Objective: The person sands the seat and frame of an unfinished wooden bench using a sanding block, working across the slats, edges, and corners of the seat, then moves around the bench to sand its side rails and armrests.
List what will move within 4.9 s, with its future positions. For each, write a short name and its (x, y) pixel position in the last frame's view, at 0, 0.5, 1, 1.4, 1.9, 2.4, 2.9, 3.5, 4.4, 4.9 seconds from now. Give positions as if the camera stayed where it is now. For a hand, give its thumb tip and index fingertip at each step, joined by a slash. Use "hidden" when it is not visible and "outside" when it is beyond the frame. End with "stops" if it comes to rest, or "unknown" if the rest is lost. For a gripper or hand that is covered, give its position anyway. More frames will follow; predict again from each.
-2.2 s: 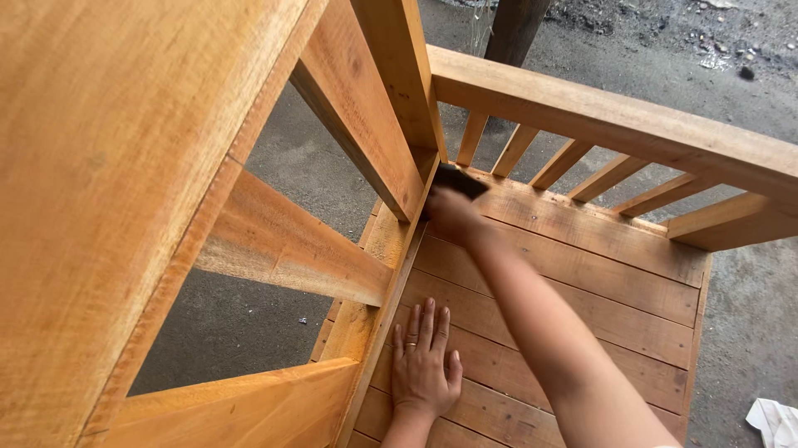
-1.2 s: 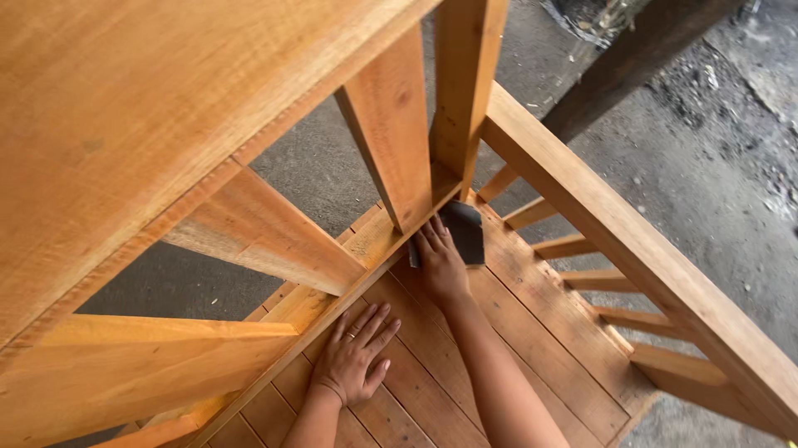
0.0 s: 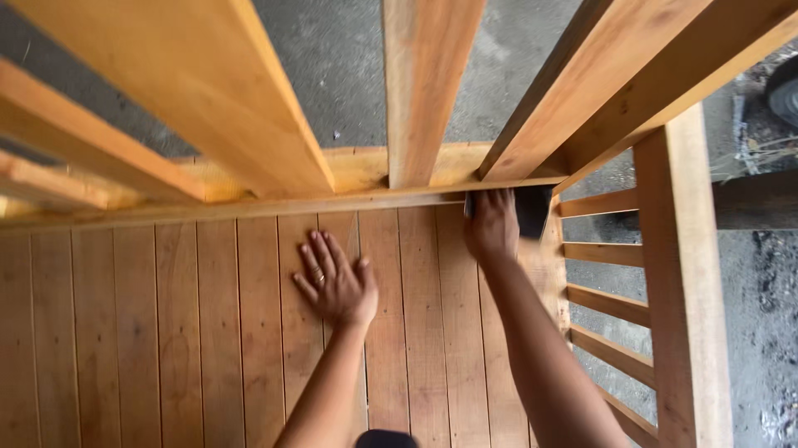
folded black sandpaper: (524, 210) (472, 199) (513, 211) (480, 238) (439, 242) (430, 234) (440, 236) (471, 206) (491, 212) (480, 135)
right hand: (469, 211)/(477, 178) (421, 208)/(426, 185) (443, 197)/(447, 171) (467, 263)/(440, 223) (425, 271)/(407, 253) (439, 286)/(435, 202) (478, 218)/(498, 207) (480, 234)/(493, 191) (486, 215)/(507, 178) (485, 219)/(502, 196)

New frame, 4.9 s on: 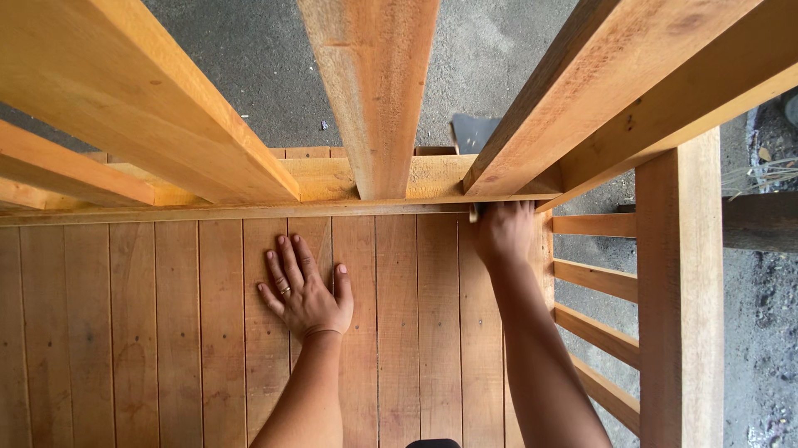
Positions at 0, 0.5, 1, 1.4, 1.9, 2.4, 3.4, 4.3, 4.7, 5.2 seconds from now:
folded black sandpaper: (475, 134) (477, 214) (475, 215) (477, 119) (478, 118) (477, 122) (479, 219) (471, 213) (357, 224) (403, 227)
left hand: (340, 266)/(293, 236) (338, 268)/(293, 237) (339, 266)/(292, 236) (338, 264)/(293, 234) (339, 264)/(293, 234) (339, 265)/(294, 235) (344, 272)/(336, 234) stops
right hand: (476, 225)/(496, 201) (478, 214)/(487, 194) (466, 214)/(489, 184) (465, 187)/(480, 177) (460, 188)/(484, 175) (467, 199)/(480, 194) (475, 212)/(498, 178) (470, 232)/(498, 195) (374, 255)/(381, 212) (397, 248)/(403, 212)

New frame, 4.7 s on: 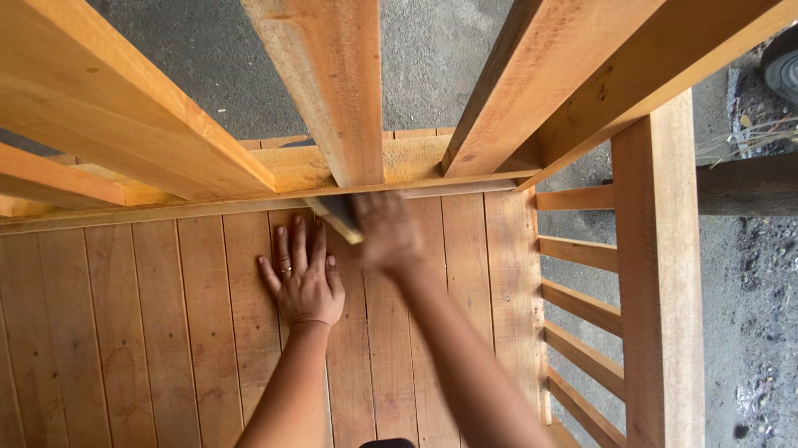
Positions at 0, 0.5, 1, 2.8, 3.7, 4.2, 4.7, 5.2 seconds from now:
folded black sandpaper: (343, 212) (390, 212) (429, 119) (381, 212) (340, 213) (334, 211) (419, 197) (339, 204)
right hand: (362, 242)/(366, 198) (385, 234)/(389, 197) (433, 186)/(453, 141) (388, 231)/(387, 204) (339, 237)/(341, 182) (340, 233)/(352, 184) (403, 206)/(405, 185) (352, 231)/(352, 211)

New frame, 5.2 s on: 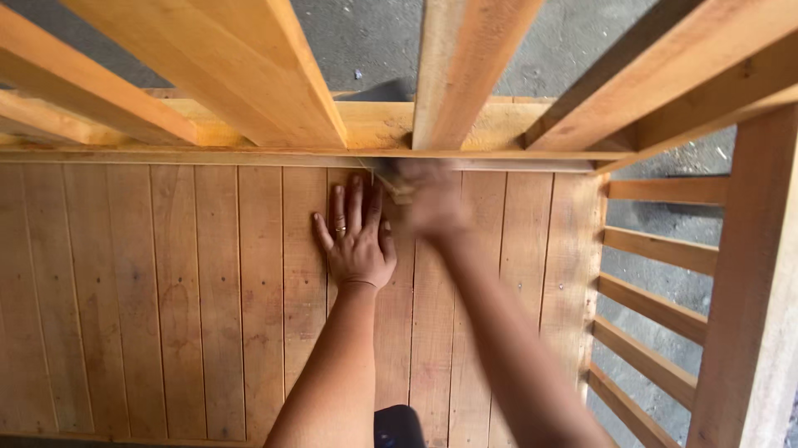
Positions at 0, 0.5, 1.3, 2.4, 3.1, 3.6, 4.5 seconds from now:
folded black sandpaper: (391, 172) (369, 176) (503, 179) (542, 79) (336, 146) (303, 149) (257, 171)
left hand: (383, 224)/(374, 183) (380, 236)/(364, 196) (380, 226)/(373, 186) (380, 222)/(371, 183) (298, 255)/(261, 214) (362, 207)/(369, 181) (264, 216)/(293, 144)
right hand: (402, 201)/(402, 181) (389, 201)/(393, 161) (465, 184)/(497, 150) (523, 160)/(540, 148) (312, 164)/(325, 114) (380, 167)/(402, 117) (392, 191)/(410, 145)

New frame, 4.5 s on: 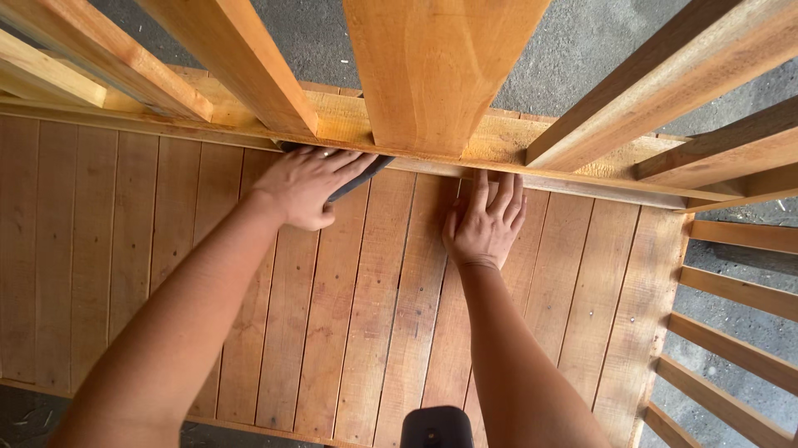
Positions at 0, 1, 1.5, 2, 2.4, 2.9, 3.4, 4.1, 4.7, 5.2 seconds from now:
folded black sandpaper: (343, 172) (396, 180) (372, 183) (274, 161) (263, 160) (325, 84) (361, 182) (373, 172) (429, 186) (403, 182)
left hand: (335, 214)/(375, 149) (418, 225)/(418, 158) (411, 217)/(416, 166) (337, 177)/(327, 149) (315, 165)/(304, 136) (376, 131)/(358, 89) (401, 202)/(395, 152) (428, 178)/(422, 180) (453, 203)/(462, 177) (422, 199)/(437, 180)

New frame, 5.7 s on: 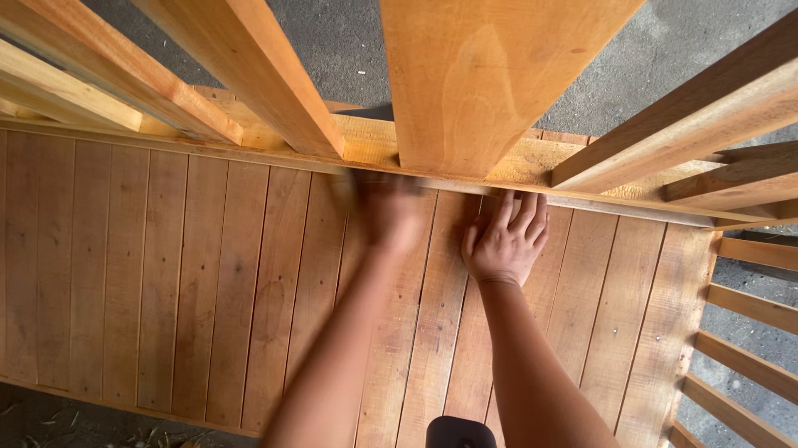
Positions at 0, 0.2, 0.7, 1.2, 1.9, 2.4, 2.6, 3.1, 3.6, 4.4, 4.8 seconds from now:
folded black sandpaper: (378, 184) (432, 192) (451, 194) (454, 190) (390, 186) (444, 195) (272, 174) (301, 173) (356, 179) (247, 163) (395, 177)
left hand: (405, 190)/(408, 159) (445, 198)/(460, 176) (466, 199)/(483, 177) (470, 195)/(479, 173) (407, 200)/(417, 174) (455, 207)/(469, 183) (314, 181)/(311, 155) (333, 183)/(335, 158) (378, 189)/(391, 159) (297, 164)/(283, 134) (410, 190)/(430, 165)
right hand: (475, 227)/(516, 183) (474, 224)/(520, 184) (481, 219)/(526, 180) (474, 220)/(524, 184) (476, 223)/(518, 186) (475, 224)/(522, 186) (476, 222)/(519, 187) (478, 223)/(521, 188) (479, 220)/(522, 185) (484, 220)/(527, 182) (491, 221)/(536, 183)

